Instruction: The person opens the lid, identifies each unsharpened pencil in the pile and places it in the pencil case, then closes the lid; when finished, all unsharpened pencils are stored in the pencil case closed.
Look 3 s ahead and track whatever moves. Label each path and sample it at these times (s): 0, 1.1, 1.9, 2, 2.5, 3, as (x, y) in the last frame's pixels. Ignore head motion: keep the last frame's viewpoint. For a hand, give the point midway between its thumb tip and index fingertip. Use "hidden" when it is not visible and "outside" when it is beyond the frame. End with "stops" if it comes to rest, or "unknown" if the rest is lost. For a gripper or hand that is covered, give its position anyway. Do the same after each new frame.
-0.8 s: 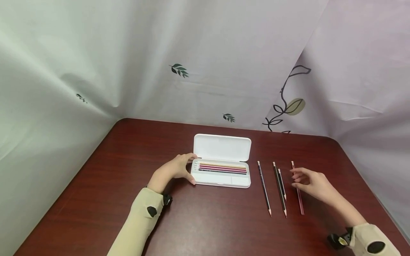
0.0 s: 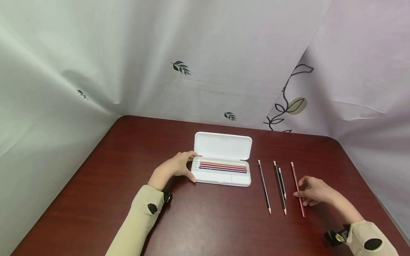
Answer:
red unsharpened pencil: (298, 189) (261, 146) (226, 158) (223, 163) (219, 166) (221, 166)
left hand: (194, 171) (194, 170) (194, 170) (194, 170) (194, 171) (191, 160)
right hand: (298, 194) (259, 154) (231, 164) (229, 167) (223, 171) (230, 158)

